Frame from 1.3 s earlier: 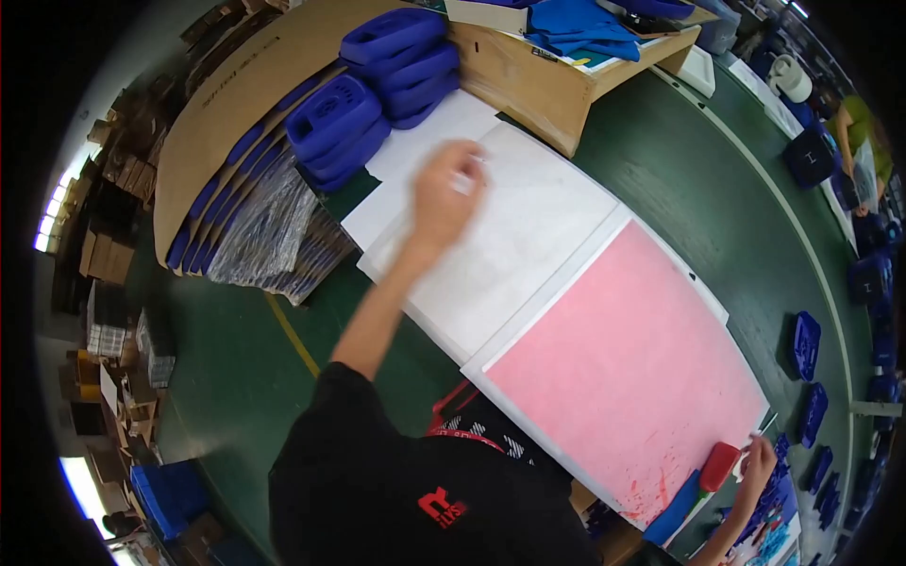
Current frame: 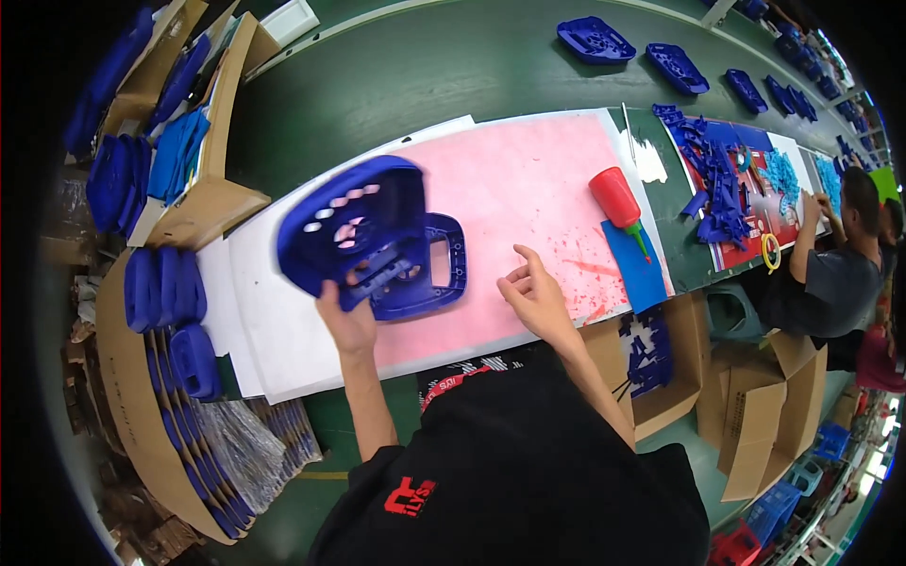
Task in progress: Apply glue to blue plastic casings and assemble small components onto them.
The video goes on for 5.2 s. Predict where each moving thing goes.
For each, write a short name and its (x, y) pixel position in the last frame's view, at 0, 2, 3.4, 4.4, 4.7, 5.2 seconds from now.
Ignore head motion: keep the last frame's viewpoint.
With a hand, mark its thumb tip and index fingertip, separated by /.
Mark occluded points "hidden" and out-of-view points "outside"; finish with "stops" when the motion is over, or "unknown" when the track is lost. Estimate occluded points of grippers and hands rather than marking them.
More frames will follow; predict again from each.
blue plastic casing: (422, 266) (507, 257) (516, 244) stops
blue plastic casing: (353, 231) (384, 232) stops
blue plastic casing: hidden (281, 255) (297, 236) stops
blue plastic casing: hidden (269, 297) (302, 285) stops
red glue bottle with green nozzle: (616, 200) (616, 200) (613, 193) (561, 162) (560, 168) (557, 168)
left hand: (326, 281)/(338, 262) (326, 293)/(277, 260) (401, 255)/(401, 236) (467, 217)/(461, 213) stops
right hand: (498, 286)/(518, 247) (539, 204)/(519, 196) (601, 206)/(631, 181) (622, 139)/(567, 131) (618, 147)/(566, 138) (612, 148)/(563, 138)

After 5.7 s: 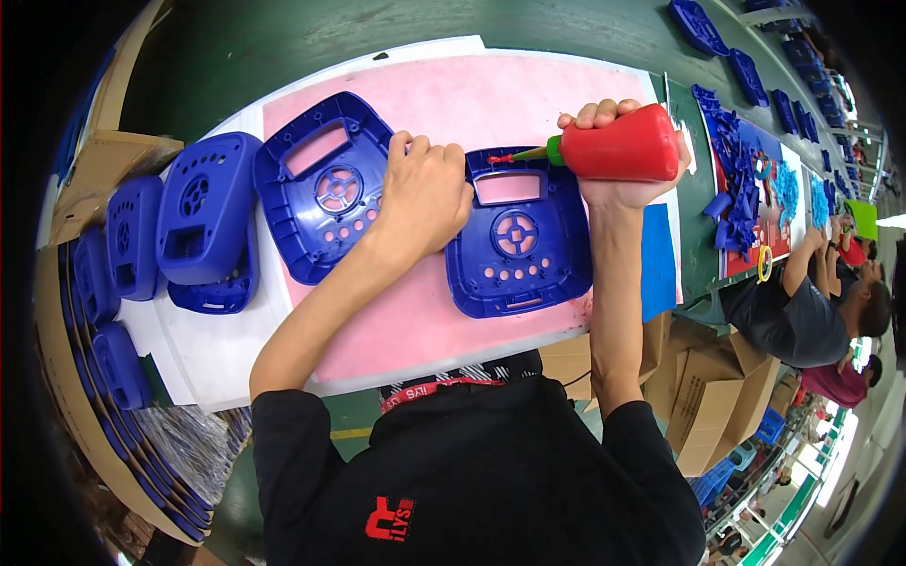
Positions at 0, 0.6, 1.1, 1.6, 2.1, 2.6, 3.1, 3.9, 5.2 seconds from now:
red glue bottle with green nozzle: (616, 147) (618, 156) (625, 160) (623, 161) (637, 165) (641, 173) (639, 162) (752, 146) (645, 178)
right hand: (684, 138)/(627, 107) (682, 145)/(626, 120) (687, 150)/(630, 125) (691, 154)/(628, 127) (703, 161)/(645, 130) (703, 178)/(656, 141) (701, 169)/(656, 130) (772, 147)/(770, 127) (717, 205)/(704, 178)

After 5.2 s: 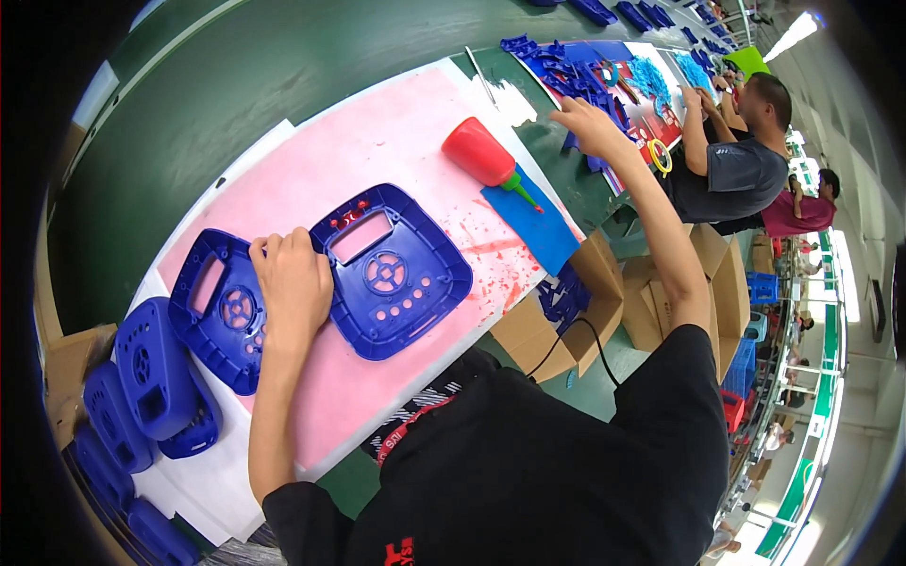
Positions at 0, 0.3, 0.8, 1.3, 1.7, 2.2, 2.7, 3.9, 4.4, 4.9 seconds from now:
blue plastic casing: (389, 272) (375, 277) (350, 287) (341, 297) (346, 295) (344, 296) hidden (347, 293) (343, 293) (334, 294)
small blue plastic handle cover: hidden (567, 129) (393, 158) (323, 229) (325, 229) (325, 233) (325, 232) (330, 230) stops
right hand: (576, 132)/(550, 116) (577, 139)/(561, 125) (423, 165)/(404, 139) (355, 224)/(341, 211) (358, 224)/(341, 212) (366, 223)/(345, 215) (371, 222)/(348, 213) (371, 224)/(345, 218) (381, 220)/(356, 214) (380, 211)/(364, 205)

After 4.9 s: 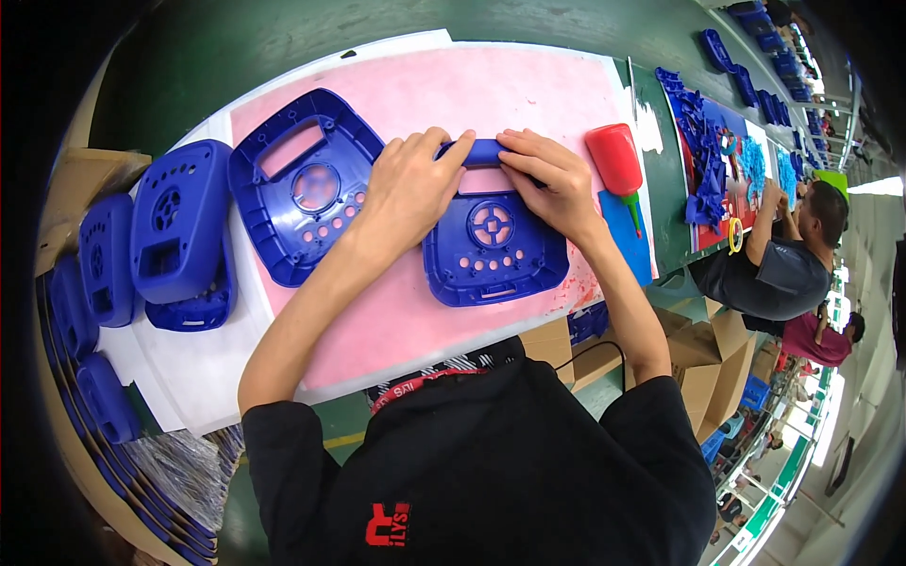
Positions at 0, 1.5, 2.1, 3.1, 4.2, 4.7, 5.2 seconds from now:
blue plastic casing: (493, 224) (501, 245) outside stops
blue plastic casing: (307, 187) (307, 187) (349, 197) (469, 262) stops
red glue bottle with green nozzle: (614, 160) (614, 160) (614, 160) (733, 177) (562, 155) (559, 155) (603, 165)
small blue plastic handle cover: (476, 151) (486, 157) outside hidden hidden hidden hidden
left hand: (457, 170)/(473, 133) (443, 156)/(437, 89) (313, 138)/(315, 113) (401, 212)/(412, 184) stops
right hand: (511, 163)/(502, 150) (498, 163)/(490, 121) (582, 64)/(610, 79) (742, 191)/(696, 91) (622, 129)/(571, 116) (618, 129)/(571, 118) (666, 147)/(619, 125)

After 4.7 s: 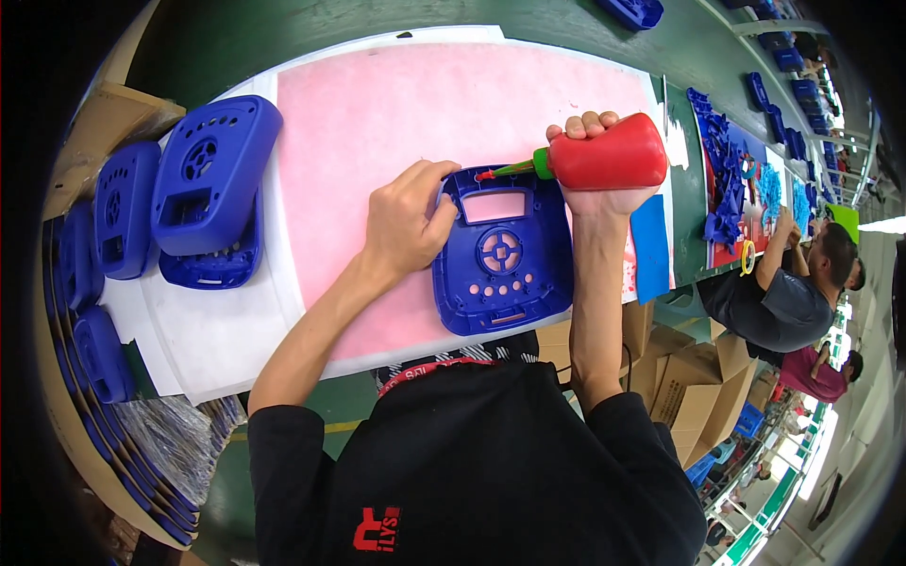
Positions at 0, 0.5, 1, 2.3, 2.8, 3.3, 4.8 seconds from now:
red glue bottle with green nozzle: (604, 156) (644, 169) (633, 174) (783, 171) (822, 166) (651, 178) hidden
right hand: (654, 140)/(615, 124) (697, 161)/(658, 135) (687, 169)/(644, 143) (788, 164)/(785, 146) (849, 195)/(826, 145) (640, 166)/(659, 156) (616, 99)/(566, 90)

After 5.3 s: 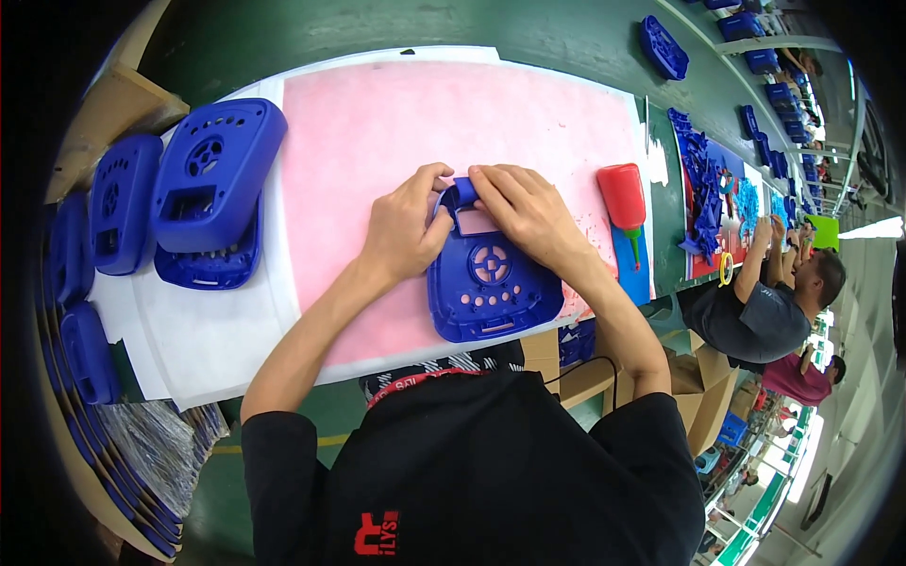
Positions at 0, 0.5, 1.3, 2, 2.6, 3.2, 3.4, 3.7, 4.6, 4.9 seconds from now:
blue plastic casing: (493, 262) (492, 262) (495, 264) (538, 151) outside outside outside outside hidden hidden
blue plastic casing: (215, 170) (215, 170) (215, 170) (215, 170) (225, 155) (297, 132) (464, 178) (491, 217) (499, 125) (499, 125)
blue plastic casing: (210, 259) (210, 259) (210, 259) (210, 259) (210, 259) (280, 265) (445, 260) (469, 290) (480, 280) (488, 284)
red glue bottle with green nozzle: (621, 197) (621, 197) (621, 197) (621, 197) (621, 197) (621, 197) (621, 197) (621, 197) (624, 186) (713, 189)
small blue plastic handle cover: (469, 191) (465, 194) (471, 196) (572, 123) hidden hidden hidden hidden hidden hidden
left hand: (439, 207)/(447, 170) (442, 207)/(454, 177) (442, 208)/(458, 168) (407, 173)/(407, 150) (436, 183)/(441, 180) (414, 174)/(423, 167) (366, 137)/(389, 128) (398, 166)/(415, 138) (424, 219)/(434, 194) (430, 222)/(443, 201)
right hand: (487, 205)/(476, 168) (486, 206)/(473, 175) (498, 218)/(485, 175) (570, 126)/(567, 105) (215, 266)/(181, 208) (355, 265)/(320, 231) (505, 292)/(485, 269) (525, 281)/(504, 208) (602, 195)/(636, 172) (711, 191)/(708, 172)

